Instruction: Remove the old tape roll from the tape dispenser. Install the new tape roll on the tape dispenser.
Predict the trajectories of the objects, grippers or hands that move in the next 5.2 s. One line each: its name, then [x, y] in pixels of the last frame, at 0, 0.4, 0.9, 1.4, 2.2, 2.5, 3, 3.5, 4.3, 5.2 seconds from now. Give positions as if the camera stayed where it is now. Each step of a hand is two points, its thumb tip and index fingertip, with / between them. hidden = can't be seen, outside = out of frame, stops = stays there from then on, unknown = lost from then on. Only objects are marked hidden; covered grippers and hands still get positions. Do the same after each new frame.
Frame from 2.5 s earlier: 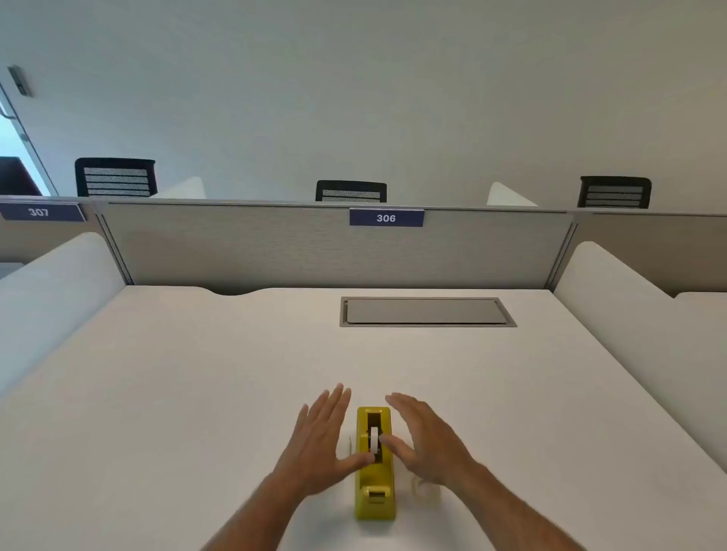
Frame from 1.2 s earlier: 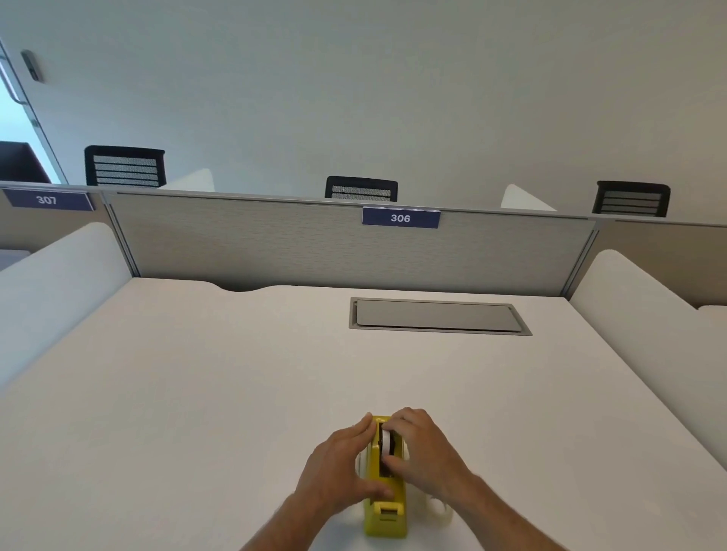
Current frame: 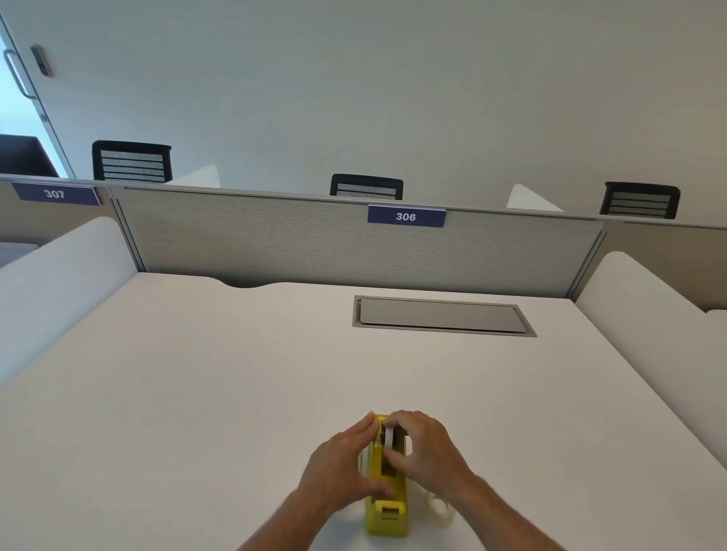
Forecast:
white used-up tape roll: [389, 437] [389, 438] [394, 448] [397, 455] [428, 428] [434, 454] [436, 461] [437, 460] hidden hidden
yellowish full tape roll: [440, 508] [440, 508] [440, 508] [440, 508] [440, 508] [440, 508] [440, 508] [439, 504] [428, 462] [417, 455]
black tape spindle hub: [393, 437] [393, 438] [393, 451] [397, 455] [393, 430] [394, 435] [394, 438] [395, 445] [398, 452] [405, 456]
left hand: [402, 489]/[381, 409] [393, 461]/[390, 414] [395, 468]/[399, 436] [394, 483]/[408, 444] [391, 447]/[390, 427] [392, 450]/[393, 427] [393, 449]/[392, 427] [397, 454]/[395, 434] [401, 461]/[398, 439] [406, 465]/[410, 440]
right hand: [382, 448]/[381, 425] [388, 453]/[383, 426] [395, 457]/[393, 439] [398, 457]/[394, 444] [433, 428]/[430, 420] [443, 450]/[436, 445] [441, 453]/[437, 452] [421, 527]/[422, 483] [421, 459]/[423, 447] [411, 473]/[412, 442]

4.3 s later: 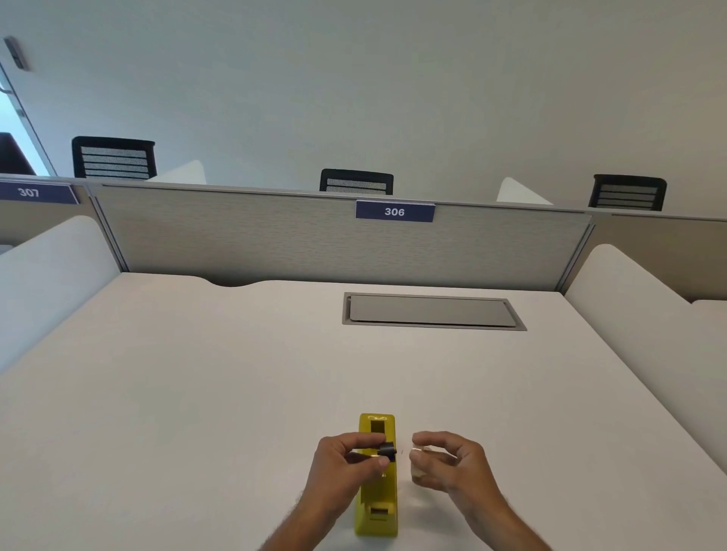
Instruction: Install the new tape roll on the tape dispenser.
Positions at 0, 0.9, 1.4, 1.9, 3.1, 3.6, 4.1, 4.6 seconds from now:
yellowish full tape roll: [417, 461] [406, 455] [405, 454] [398, 455] [380, 447] stops
left hand: [389, 461]/[387, 439] [394, 466]/[398, 440] [394, 462]/[399, 438] [388, 461]/[398, 439] [372, 453]/[373, 416] [373, 453]/[362, 400] [373, 456]/[368, 413] [371, 456]/[368, 414]
right hand: [410, 458]/[412, 447] [400, 474]/[400, 441] [398, 477]/[398, 443] [388, 477]/[392, 439] [375, 466]/[374, 425] [374, 461]/[376, 423] [377, 462]/[374, 424] [373, 471]/[372, 429]

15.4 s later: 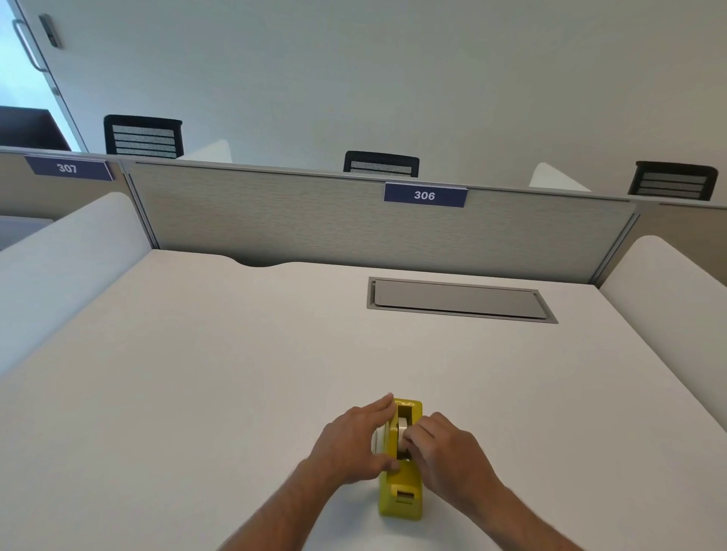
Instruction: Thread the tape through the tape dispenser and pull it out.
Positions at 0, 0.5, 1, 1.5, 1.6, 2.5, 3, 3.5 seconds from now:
left hand: [402, 461]/[398, 394] [401, 462]/[397, 396] [404, 461]/[404, 399] [410, 445]/[412, 408] [412, 445]/[413, 407] [401, 467]/[399, 394] stops
right hand: [410, 446]/[413, 452] [406, 440]/[412, 447] [406, 443]/[410, 447] [407, 441]/[412, 447] [407, 441]/[411, 447] [405, 463]/[409, 467] [402, 478]/[401, 478] [402, 506]/[404, 507]

